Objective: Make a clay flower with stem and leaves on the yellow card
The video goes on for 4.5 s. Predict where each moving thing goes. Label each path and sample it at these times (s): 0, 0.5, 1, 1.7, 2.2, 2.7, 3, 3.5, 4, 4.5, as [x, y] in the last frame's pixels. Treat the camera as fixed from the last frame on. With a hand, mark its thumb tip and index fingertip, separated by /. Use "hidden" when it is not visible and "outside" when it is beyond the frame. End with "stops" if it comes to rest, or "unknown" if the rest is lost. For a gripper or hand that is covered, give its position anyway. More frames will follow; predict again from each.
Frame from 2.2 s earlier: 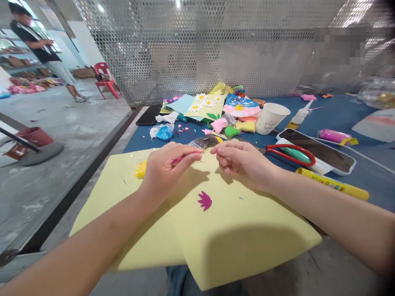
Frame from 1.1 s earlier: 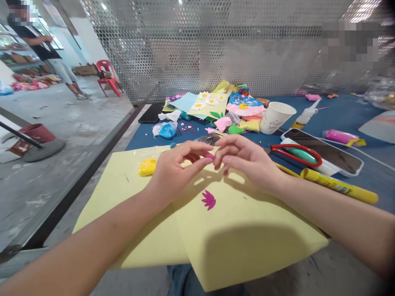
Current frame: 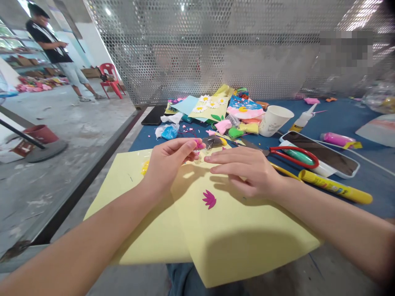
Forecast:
magenta clay in clear wrapper: [199, 145] [202, 146] [197, 145] [203, 153] [205, 152] [206, 152] [204, 152] [200, 151] [183, 150] [184, 150]
left hand: [197, 140]/[200, 143] [201, 150]/[206, 145] [196, 140]/[200, 142] [208, 154]/[206, 145] [207, 151]/[207, 146] [206, 152]/[211, 146] [210, 153]/[206, 152] [210, 155]/[207, 145] [218, 156]/[221, 165] [220, 162]/[219, 167]
right hand: [227, 177]/[209, 178] [224, 170]/[208, 169] [226, 162]/[216, 168] [225, 159]/[213, 156] [225, 159]/[212, 150] [221, 169]/[201, 158] [224, 165]/[207, 163] [225, 163]/[209, 162] [216, 161]/[210, 161] [217, 163]/[209, 160]

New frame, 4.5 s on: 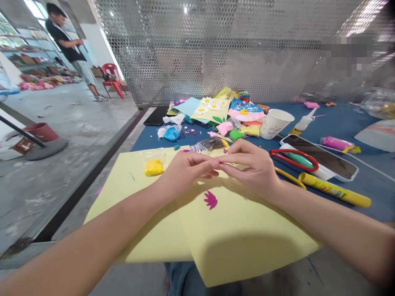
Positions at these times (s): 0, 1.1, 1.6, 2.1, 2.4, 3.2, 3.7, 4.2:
left hand: [222, 163]/[221, 168] [218, 165]/[219, 170] [218, 165]/[219, 168] [220, 168]/[221, 168] [215, 166]/[216, 158] [216, 167]/[216, 161] [219, 165]/[220, 167] [223, 167]/[219, 169]

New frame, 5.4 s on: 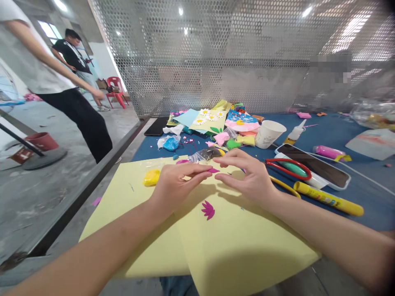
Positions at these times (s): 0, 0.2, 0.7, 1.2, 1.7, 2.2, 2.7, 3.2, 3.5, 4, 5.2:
magenta clay in clear wrapper: [182, 163] [183, 163] [183, 163] [183, 163] [184, 164] [189, 167] [190, 168] [192, 168] [193, 168] [193, 168] [202, 174]
small magenta clay petal: [214, 171] [215, 173] [215, 173] [215, 172] [214, 174] [218, 207] [216, 216] stops
left hand: [210, 174]/[214, 173] [212, 176]/[215, 171] [214, 177]/[215, 173] [211, 176]/[213, 173] [213, 178]/[214, 176] [195, 163]/[195, 140] [203, 166]/[204, 146] [202, 166]/[207, 149] [202, 168]/[208, 151] [201, 169]/[209, 165] [208, 174]/[208, 142]
right hand: [215, 174]/[209, 164] [217, 171]/[213, 171] [217, 173]/[213, 172] [219, 171]/[215, 171] [218, 173]/[216, 173] [221, 205]/[219, 208] [221, 215]/[217, 217] [219, 213]/[217, 212] [220, 209]/[213, 207] [217, 212]/[222, 208] [213, 177]/[205, 177]

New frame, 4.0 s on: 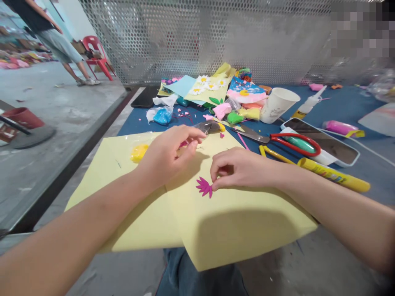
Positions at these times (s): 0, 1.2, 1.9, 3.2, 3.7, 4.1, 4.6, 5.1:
magenta clay in clear wrapper: [186, 144] [197, 151] [193, 150] [185, 149] [184, 150] [183, 152] stops
small magenta clay petal: hidden hidden [216, 136] hidden hidden hidden [211, 150] [211, 146]
left hand: [195, 144]/[204, 140] [204, 150]/[204, 111] [190, 150]/[196, 125] [203, 143]/[211, 143] [206, 146]/[210, 137] [207, 150]/[208, 154] [214, 152]/[213, 156] [210, 148]/[207, 147]
right hand: [212, 190]/[218, 186] [209, 154]/[200, 155] [217, 141]/[212, 140] [217, 142]/[214, 139] [216, 144]/[212, 141] [213, 152]/[204, 146] [216, 151]/[206, 148] [214, 148]/[206, 145]

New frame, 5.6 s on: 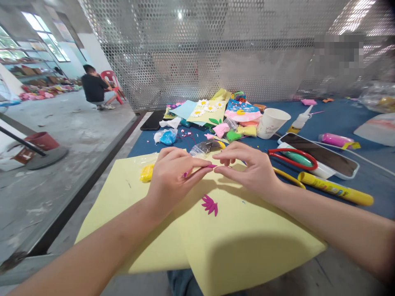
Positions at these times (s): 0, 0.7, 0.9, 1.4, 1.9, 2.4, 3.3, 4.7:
left hand: [213, 168]/[211, 167] [216, 174]/[216, 165] [213, 170]/[217, 171] [216, 170]/[218, 172] [216, 173]/[219, 166] [218, 170]/[216, 174] [212, 169]/[212, 168] [212, 172]/[215, 167]

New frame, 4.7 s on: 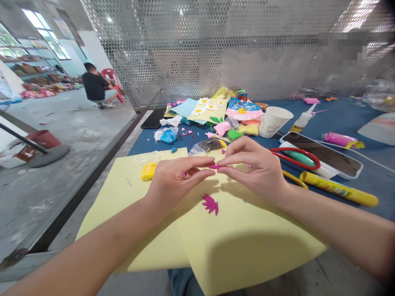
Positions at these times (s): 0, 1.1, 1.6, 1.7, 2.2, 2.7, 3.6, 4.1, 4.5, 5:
left hand: [213, 171]/[216, 166] [211, 170]/[215, 169] [212, 170]/[212, 156] [213, 172]/[214, 163] [216, 169]/[221, 171] [218, 168]/[220, 169] [220, 168]/[219, 174] [219, 168]/[218, 173] [217, 168]/[216, 174] [212, 169]/[214, 161]

